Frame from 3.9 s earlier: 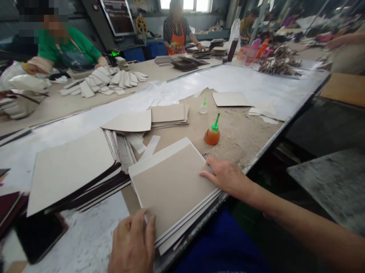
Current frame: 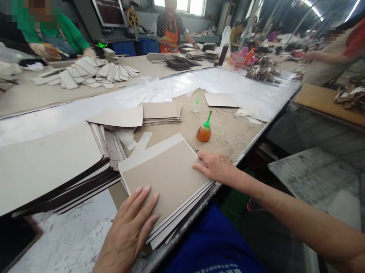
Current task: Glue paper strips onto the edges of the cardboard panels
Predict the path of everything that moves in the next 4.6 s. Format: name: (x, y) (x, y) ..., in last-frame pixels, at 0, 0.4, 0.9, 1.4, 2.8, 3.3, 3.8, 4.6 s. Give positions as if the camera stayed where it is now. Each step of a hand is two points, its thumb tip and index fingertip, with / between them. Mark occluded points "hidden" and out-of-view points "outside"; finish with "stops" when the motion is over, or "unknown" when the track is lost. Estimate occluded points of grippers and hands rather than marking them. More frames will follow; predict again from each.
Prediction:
amber glue bottle with green nozzle: (204, 133) (204, 133) (204, 133) (204, 133) (204, 133) (219, 148) (238, 168) (231, 164)
brown cardboard panel: (165, 180) (166, 180) (157, 186) (157, 186) (157, 186) hidden hidden (153, 179)
large white backing panel: (151, 152) (151, 152) (151, 152) (151, 152) (151, 152) hidden hidden (138, 144)
left hand: (154, 217)/(157, 196) (155, 220)/(158, 197) (155, 217)/(154, 194) (153, 207)/(154, 189) unknown
right hand: (195, 165)/(200, 161) (196, 157)/(202, 157) (164, 175)/(161, 151) (164, 184)/(156, 164) (202, 141)/(212, 126) unknown

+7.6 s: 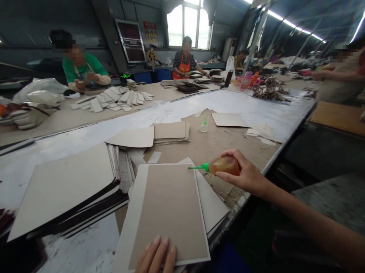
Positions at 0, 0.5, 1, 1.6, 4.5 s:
amber glue bottle with green nozzle: (222, 166) (221, 163) (232, 189) (233, 191) (214, 153)
right hand: (219, 173)/(222, 158) (216, 170)/(221, 157) (229, 199)/(227, 180) (230, 202)/(225, 182) (210, 158)/(212, 148)

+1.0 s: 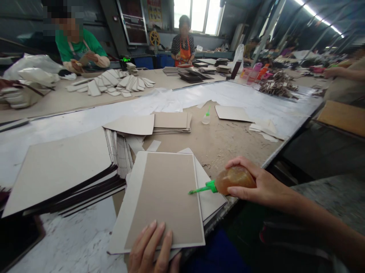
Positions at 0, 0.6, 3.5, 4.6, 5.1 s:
amber glue bottle with green nozzle: (233, 180) (233, 183) (216, 144) (222, 145) (222, 145)
large white backing panel: hidden (130, 197) hidden hidden (156, 163)
right hand: (229, 190)/(228, 171) (230, 193)/(226, 173) (212, 149)/(215, 138) (226, 165)/(221, 166) (209, 167)/(216, 182)

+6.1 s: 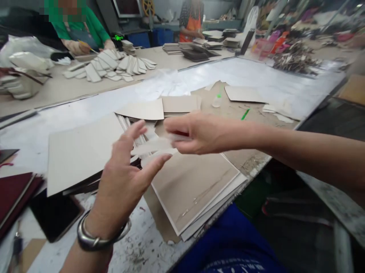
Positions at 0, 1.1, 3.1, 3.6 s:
white paper strip: (154, 146) (211, 197) (203, 194) (205, 196)
left hand: (164, 156)/(149, 134) (189, 210)/(183, 217) unknown
right hand: (182, 140)/(181, 140) (234, 173)/(232, 174) (224, 169)/(235, 169) (225, 169)/(235, 170)

